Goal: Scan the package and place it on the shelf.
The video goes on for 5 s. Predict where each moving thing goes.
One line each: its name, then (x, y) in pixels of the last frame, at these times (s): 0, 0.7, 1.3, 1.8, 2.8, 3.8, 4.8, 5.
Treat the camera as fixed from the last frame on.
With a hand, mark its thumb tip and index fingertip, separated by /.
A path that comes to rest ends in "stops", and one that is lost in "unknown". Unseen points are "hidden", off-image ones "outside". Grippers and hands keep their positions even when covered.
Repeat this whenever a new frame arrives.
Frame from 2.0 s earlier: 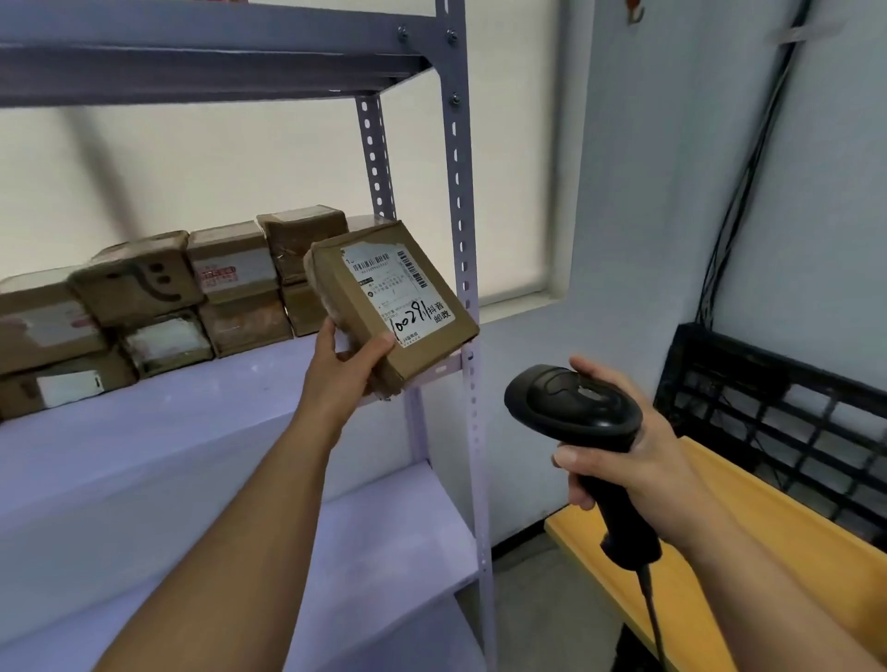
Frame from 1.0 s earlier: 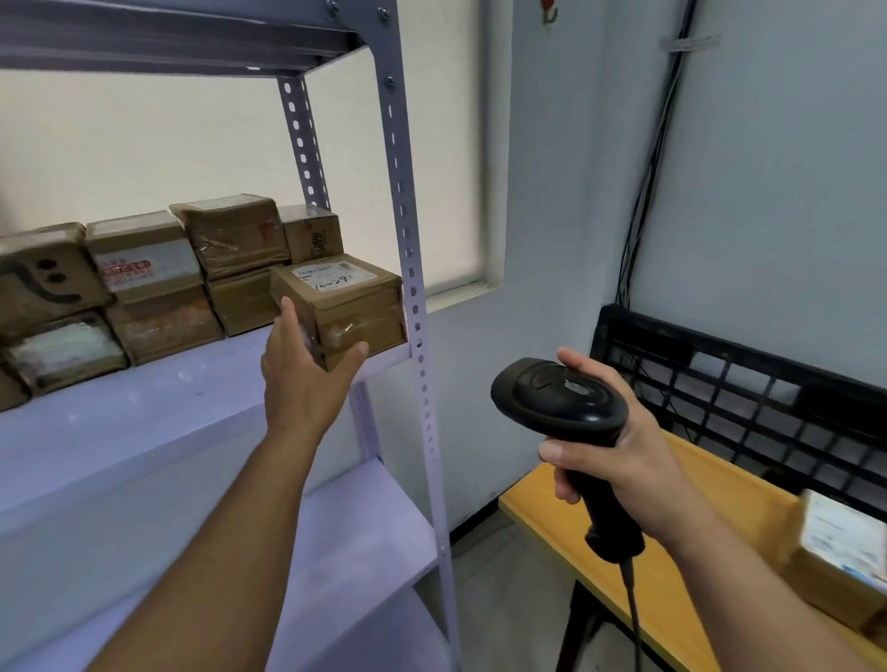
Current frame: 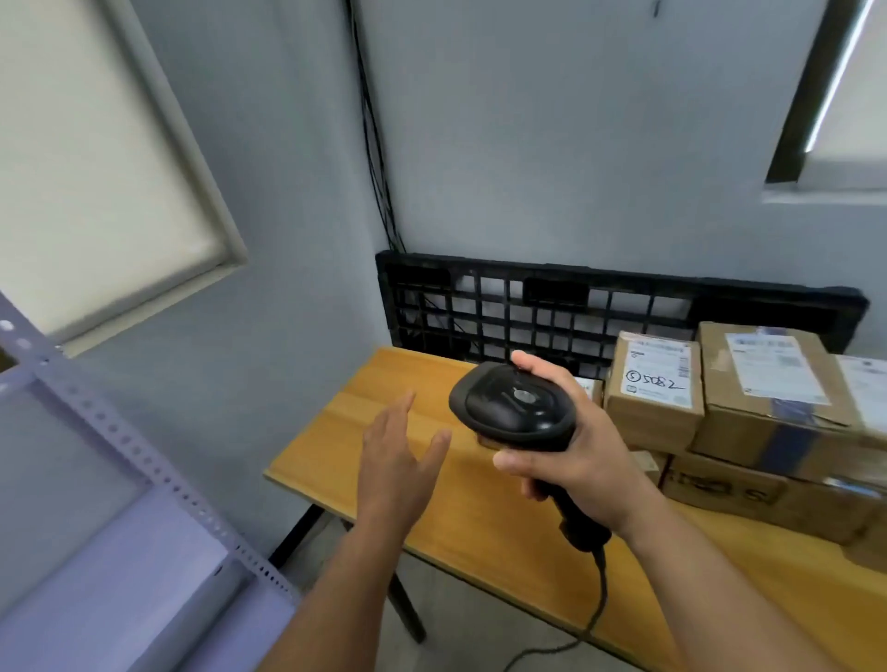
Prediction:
black barcode scanner: (528, 425) (793, 425) (741, 443) (737, 412) (716, 400) (332, 399) outside outside
cardboard box marked with circled 5 and 5082: (654, 391) (654, 391) (641, 412) (625, 381) (491, 353) (183, 347) outside outside
left hand: (446, 428)/(410, 385) (633, 368)/(599, 337) (646, 418)/(598, 375) (612, 421)/(589, 344) (504, 410)/(445, 330) (209, 415)/(106, 328) outside outside
right hand: (494, 467)/(508, 358) (739, 448)/(779, 356) (699, 462)/(735, 382) (697, 433)/(727, 349) (680, 432)/(681, 320) (295, 450)/(317, 317) outside outside

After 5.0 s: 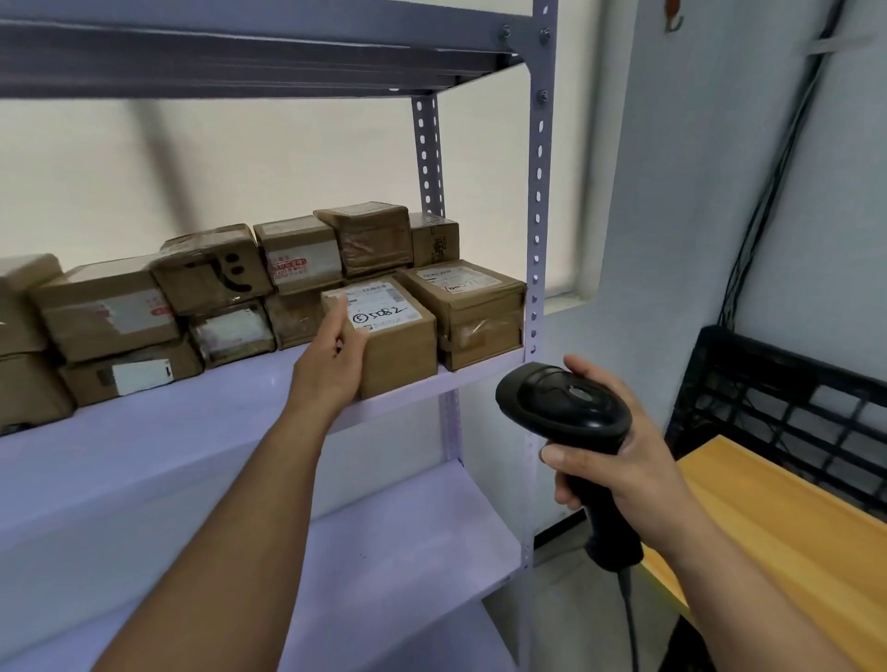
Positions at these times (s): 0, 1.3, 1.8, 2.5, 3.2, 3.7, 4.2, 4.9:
black barcode scanner: (578, 430) outside outside outside outside outside outside outside
left hand: (360, 321)/(341, 292) (668, 497)/(627, 450) outside outside outside outside outside outside
right hand: (538, 462)/(558, 361) (882, 604)/(886, 472) outside outside outside outside outside outside

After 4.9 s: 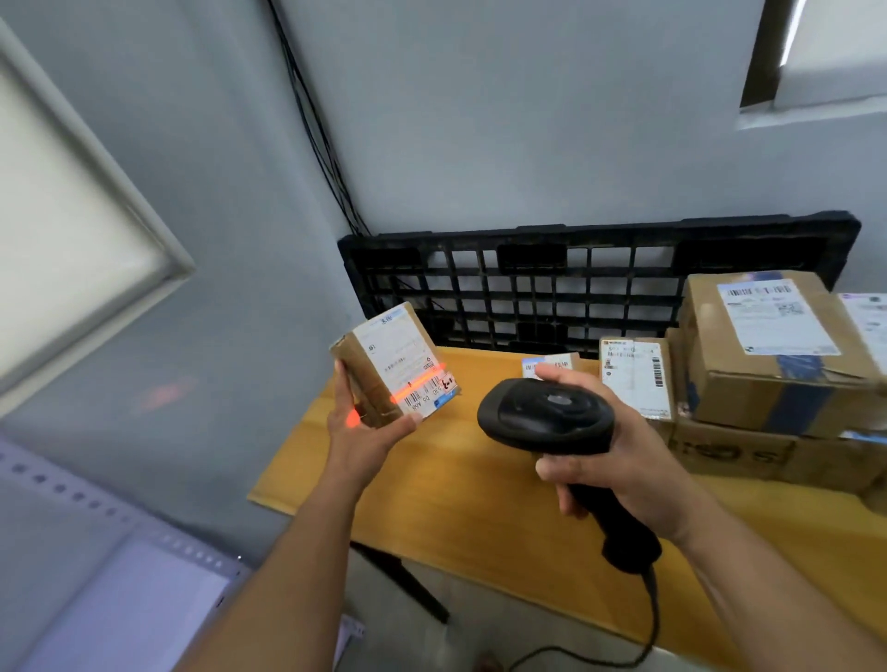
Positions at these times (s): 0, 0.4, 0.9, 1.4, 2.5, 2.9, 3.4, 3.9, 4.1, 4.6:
black barcode scanner: (564, 436) (498, 491) outside outside outside outside outside outside outside outside
small cardboard box with blue-cornered white label: (395, 367) (321, 398) (126, 513) outside outside outside outside outside outside outside
left hand: (418, 420)/(339, 357) (359, 453)/(250, 393) (155, 594)/(35, 522) outside outside outside outside unknown
right hand: (535, 480)/(532, 371) (461, 557)/(459, 417) outside/(205, 600) outside outside outside outside outside outside outside

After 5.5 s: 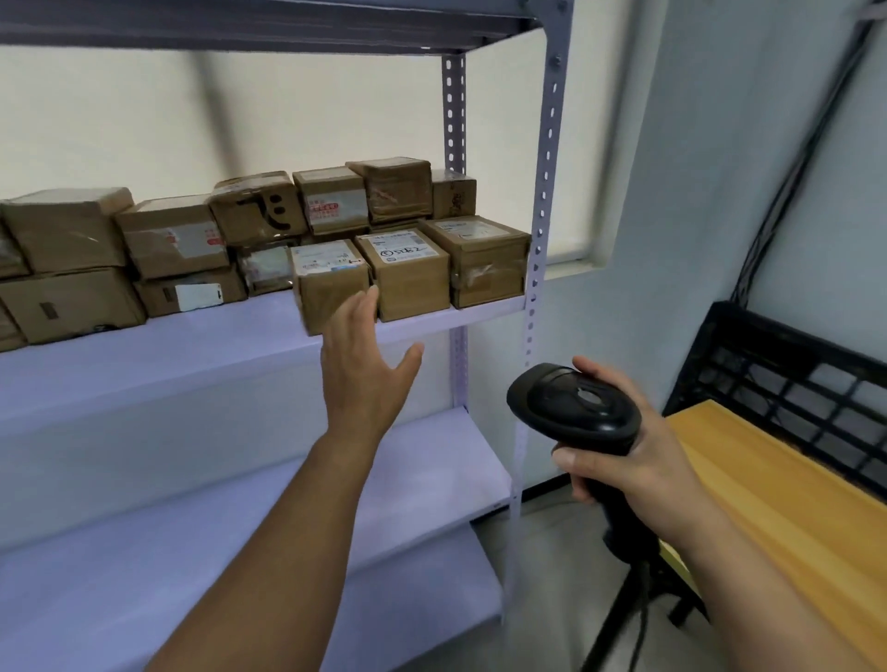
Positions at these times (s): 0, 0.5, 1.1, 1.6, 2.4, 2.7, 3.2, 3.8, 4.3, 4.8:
black barcode scanner: (588, 430) outside outside outside outside outside outside outside outside (755, 476)
small cardboard box marked 5082: outside outside outside outside outside outside outside (875, 526) (661, 446) (539, 339)
left hand: (414, 342)/(369, 290) (680, 482)/(634, 418) outside outside outside outside outside (874, 598)/(777, 448) (661, 507)/(600, 386) (549, 398)/(485, 293)
right hand: (557, 464)/(567, 364) (873, 602)/outside outside outside outside outside outside outside outside (693, 501)/(741, 383)

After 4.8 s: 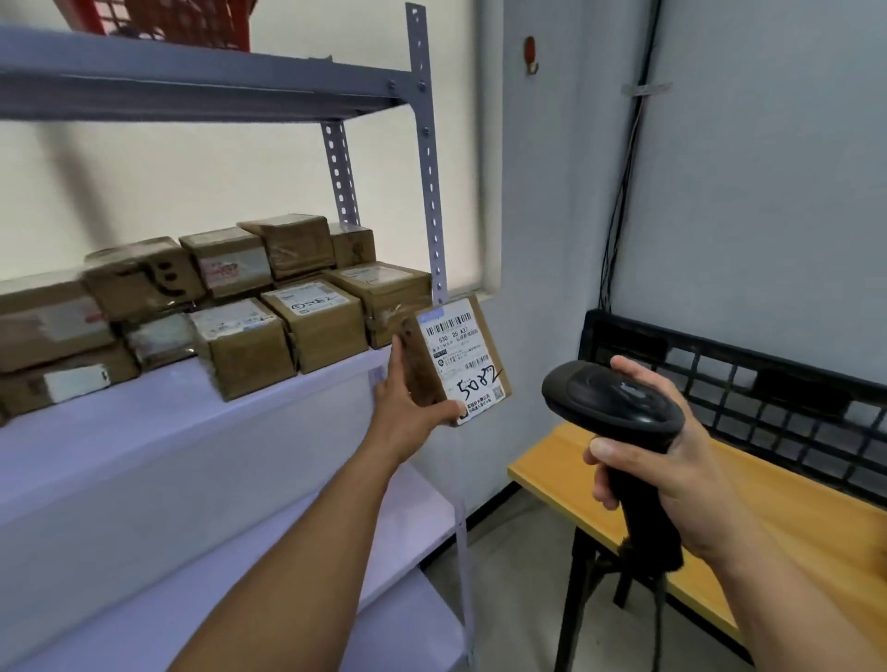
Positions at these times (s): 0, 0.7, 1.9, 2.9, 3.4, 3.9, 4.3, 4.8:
black barcode scanner: (626, 430) (525, 374) (597, 380) outside outside outside outside outside
small cardboard box marked 5082: (452, 360) (364, 223) (413, 250) stops
left hand: (470, 410)/(397, 328) (375, 228)/(352, 221) (471, 321)/(423, 279) outside/(841, 475) outside outside outside outside
right hand: (591, 460)/(604, 363) (492, 398)/(512, 322) (566, 397)/(586, 328) outside outside outside outside outside

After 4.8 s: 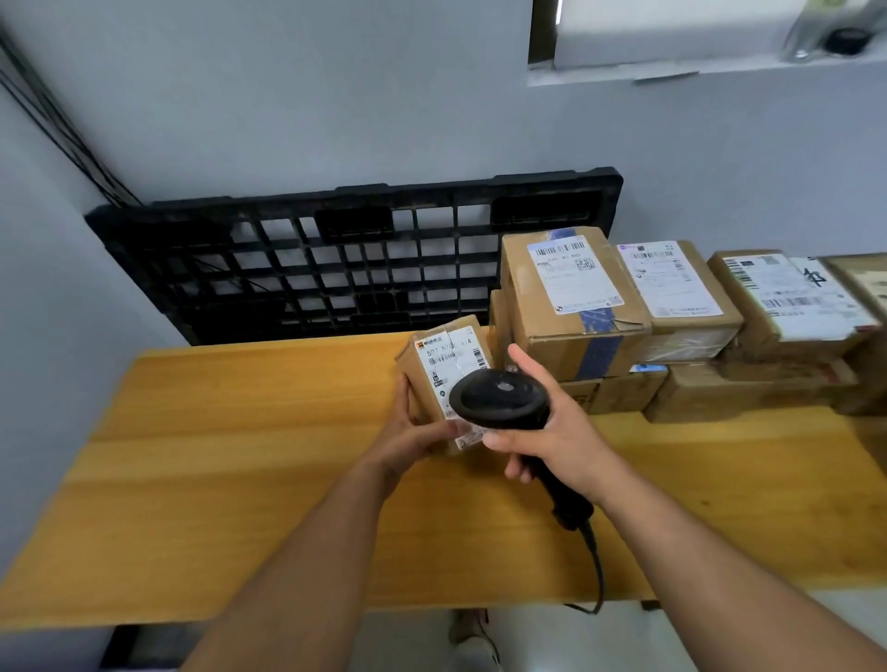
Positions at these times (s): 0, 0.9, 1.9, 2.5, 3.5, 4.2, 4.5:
black barcode scanner: (514, 416) (421, 643) hidden hidden hidden hidden hidden
cardboard box with white diamond sticker: (448, 380) (173, 492) outside outside hidden hidden hidden
left hand: (471, 435)/(410, 369) (231, 563)/(79, 481) outside outside unknown
right hand: (482, 445)/(507, 342) outside/(354, 459) unknown

